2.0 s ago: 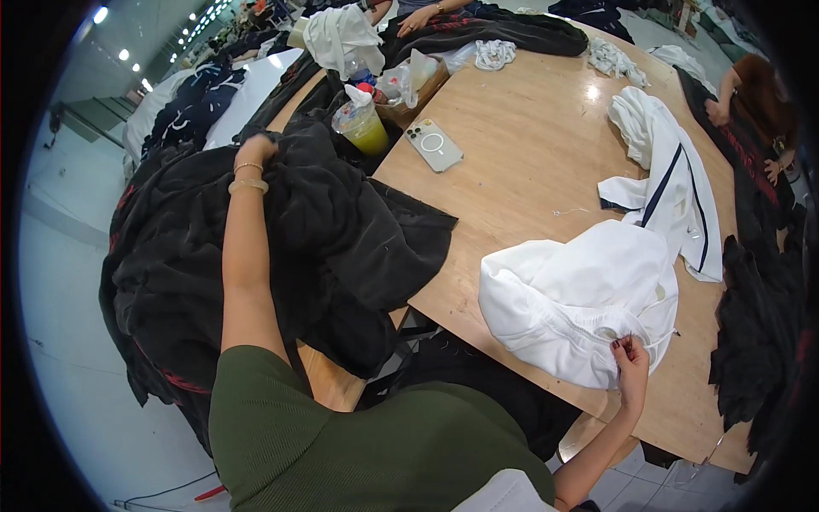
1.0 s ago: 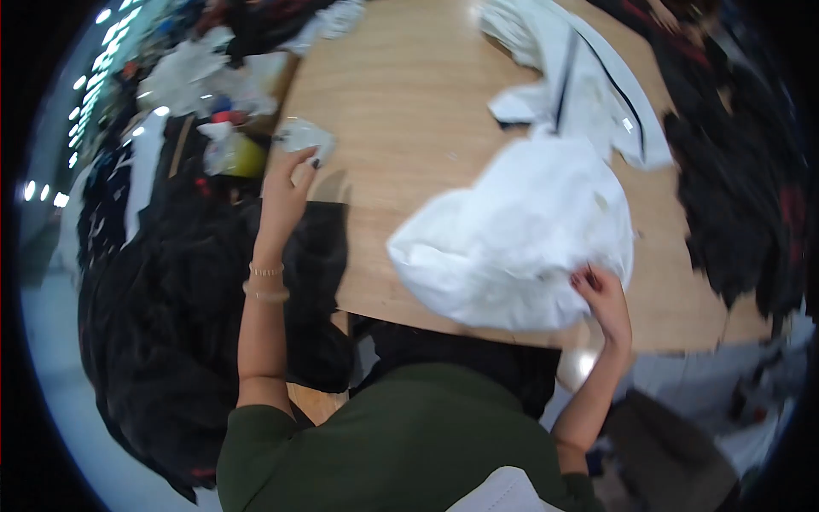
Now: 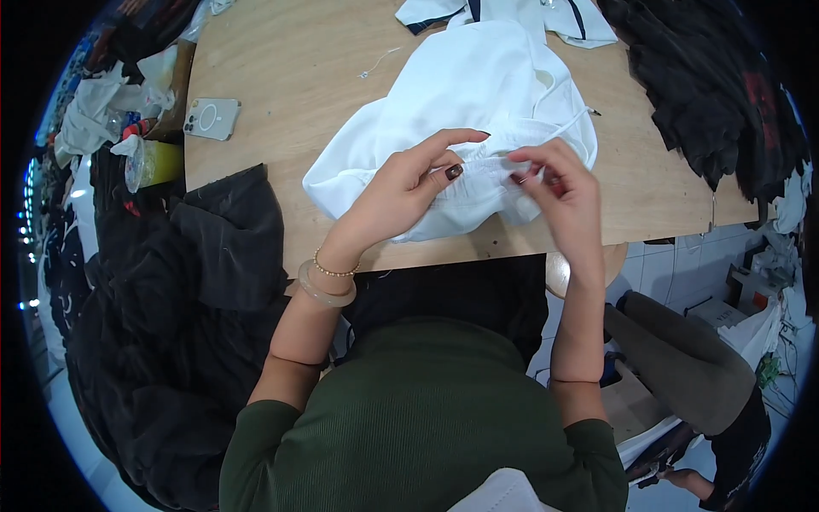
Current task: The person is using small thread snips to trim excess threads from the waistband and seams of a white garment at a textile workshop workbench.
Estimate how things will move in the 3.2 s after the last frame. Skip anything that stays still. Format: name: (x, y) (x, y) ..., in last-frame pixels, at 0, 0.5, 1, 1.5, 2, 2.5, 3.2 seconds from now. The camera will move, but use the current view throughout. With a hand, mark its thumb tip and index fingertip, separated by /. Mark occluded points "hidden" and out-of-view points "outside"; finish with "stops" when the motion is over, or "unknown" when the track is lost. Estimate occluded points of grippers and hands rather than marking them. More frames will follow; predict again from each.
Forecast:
white drawstring pants: (458, 122) (462, 122) (463, 126) (465, 131) (467, 136) (469, 136) (459, 143)
red-handled thread snips: (543, 177) (544, 185) (529, 160) (545, 196) (523, 218) (515, 216) (507, 233)
left hand: (450, 183)/(482, 143) (467, 173)/(481, 147) (475, 180)/(480, 169) (465, 189)/(473, 184) (465, 193)/(473, 181) (466, 186)/(473, 170) (422, 210)/(425, 201)
right hand: (517, 178)/(516, 162) (511, 189)/(512, 197) (512, 174)/(498, 164) (537, 205)/(549, 200) (512, 224)/(525, 218) (504, 219)/(517, 215) (492, 236)/(508, 222)

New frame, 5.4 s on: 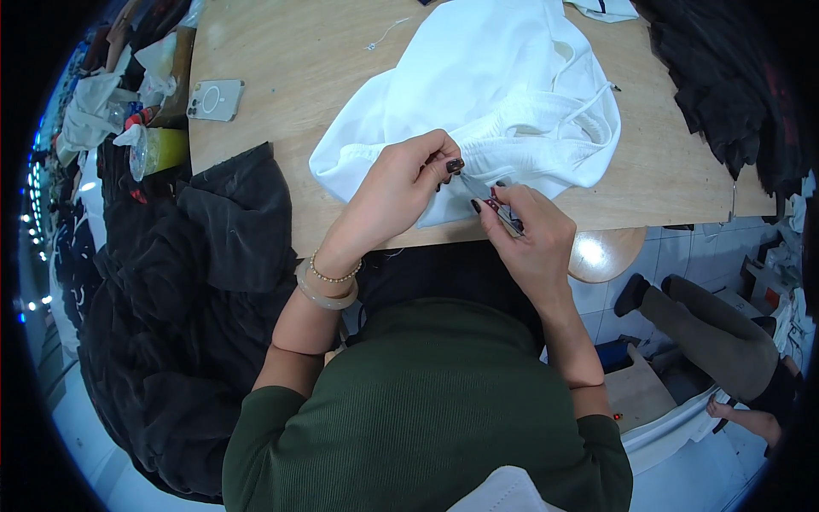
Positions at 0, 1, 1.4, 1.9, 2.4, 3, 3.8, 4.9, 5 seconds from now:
red-handled thread snips: (493, 202) (523, 167) (531, 126) (519, 102) (552, 94) (533, 127) (530, 135) (518, 130) (519, 127)
right hand: (486, 204)/(501, 202) (498, 164)/(503, 151) (505, 139)/(504, 148) (495, 123)/(479, 135) (528, 108)/(517, 93) (524, 135)/(537, 132) (527, 142)/(540, 138) (515, 144)/(529, 137) (518, 140)/(532, 131)

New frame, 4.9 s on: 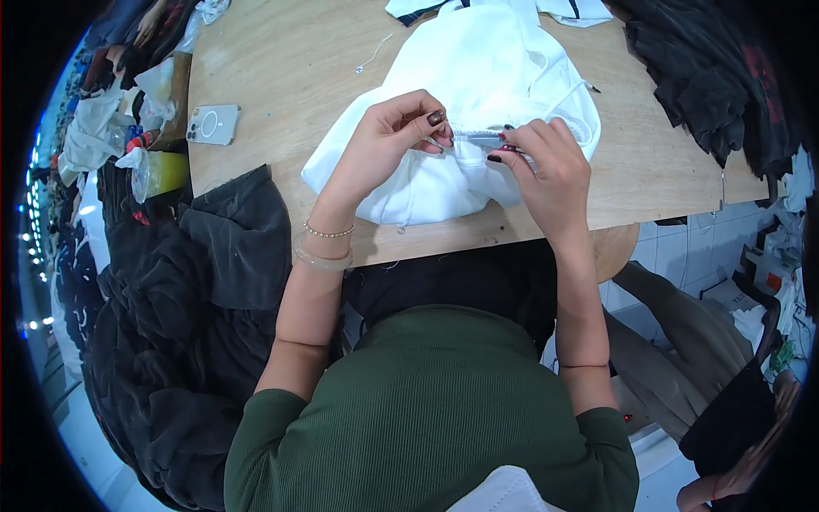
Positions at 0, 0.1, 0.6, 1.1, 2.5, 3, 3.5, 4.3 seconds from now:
red-handled thread snips: (499, 140) (500, 137) (490, 135) (492, 133) (473, 133) (505, 117) (497, 117) (501, 112)
left hand: (437, 119)/(448, 127) (436, 120)/(448, 128) (429, 115)/(431, 131) (419, 117)/(424, 128) (415, 104)/(419, 117) (419, 121)/(424, 112) (432, 133)/(436, 126) (437, 143)/(433, 128)
right hand: (497, 153)/(510, 145) (500, 149)/(512, 140) (491, 146)/(503, 136) (489, 144)/(502, 133) (474, 145)/(486, 138) (491, 132)/(502, 121) (487, 129)/(482, 114) (486, 123)/(484, 113)

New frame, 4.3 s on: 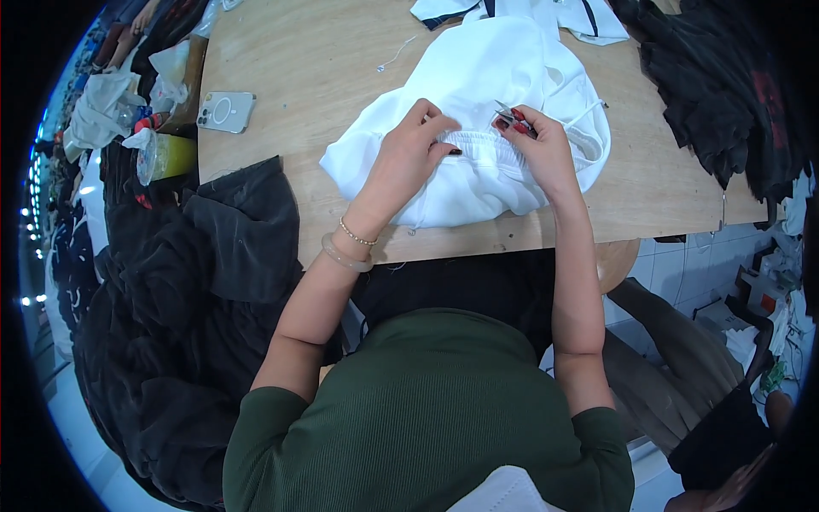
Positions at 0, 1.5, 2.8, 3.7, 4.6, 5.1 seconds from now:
red-handled thread snips: (517, 122) (482, 154) (482, 141) (602, 147) (581, 135) (580, 134)
left hand: (453, 148)/(451, 132) (440, 136)/(440, 134) (437, 129)/(440, 129) (424, 125)/(417, 123) (436, 151)/(433, 142) (376, 103)/(371, 99)
right hand: (502, 132)/(500, 121) (490, 164)/(491, 155) (495, 145)/(492, 135) (585, 135)/(576, 134) (554, 134)/(547, 128) (559, 152)/(550, 144)

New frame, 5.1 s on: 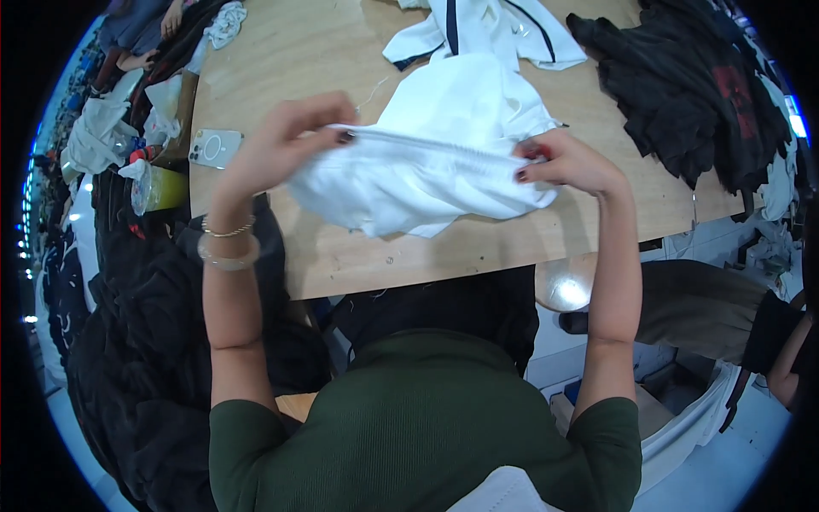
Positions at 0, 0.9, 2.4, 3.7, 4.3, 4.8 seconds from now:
white drawstring pants: (438, 154) (457, 162) (429, 190) stops
red-handled thread snips: (540, 157) (585, 136) (591, 167) (528, 153) (528, 151) (522, 121)
left hand: (353, 143)/(349, 140) (466, 74)/(471, 76) (479, 369)/(518, 354) (448, 153)/(440, 136) (431, 135)/(428, 134) (439, 133)/(441, 134)
right hand: (522, 176)/(513, 170) (550, 141)/(544, 150) (554, 167)/(541, 155) (501, 147)/(492, 138) (500, 144)/(491, 137) (514, 126)/(503, 128)

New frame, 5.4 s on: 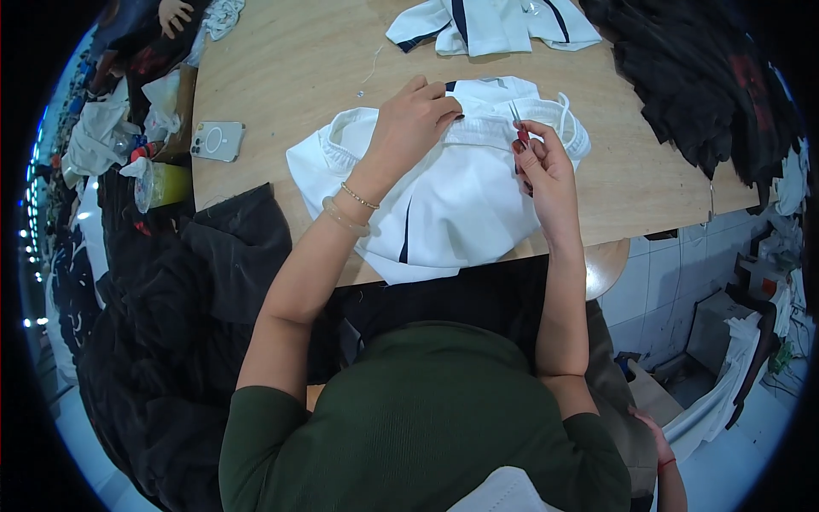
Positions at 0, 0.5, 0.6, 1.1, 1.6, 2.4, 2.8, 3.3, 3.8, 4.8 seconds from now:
red-handled thread snips: (521, 131) (497, 144) (495, 145) (488, 144) (482, 142) (489, 139) (490, 137) (470, 134) (466, 134) (454, 132)
left hand: (455, 116)/(454, 109) (456, 118)/(461, 110) (458, 120)/(464, 112) (460, 116)/(460, 108) (447, 104)/(450, 98) (434, 123)/(434, 116) (433, 118)/(431, 111) (440, 120)/(438, 112) (439, 118)/(437, 109) (414, 103)/(420, 104)
right hand: (513, 146)/(517, 137) (494, 153)/(508, 156) (493, 154)/(506, 155) (484, 151)/(494, 148) (481, 148)/(492, 148) (487, 150)/(503, 151) (486, 149)/(502, 150) (469, 144)/(481, 143) (465, 141)/(476, 141) (461, 142)/(468, 140)

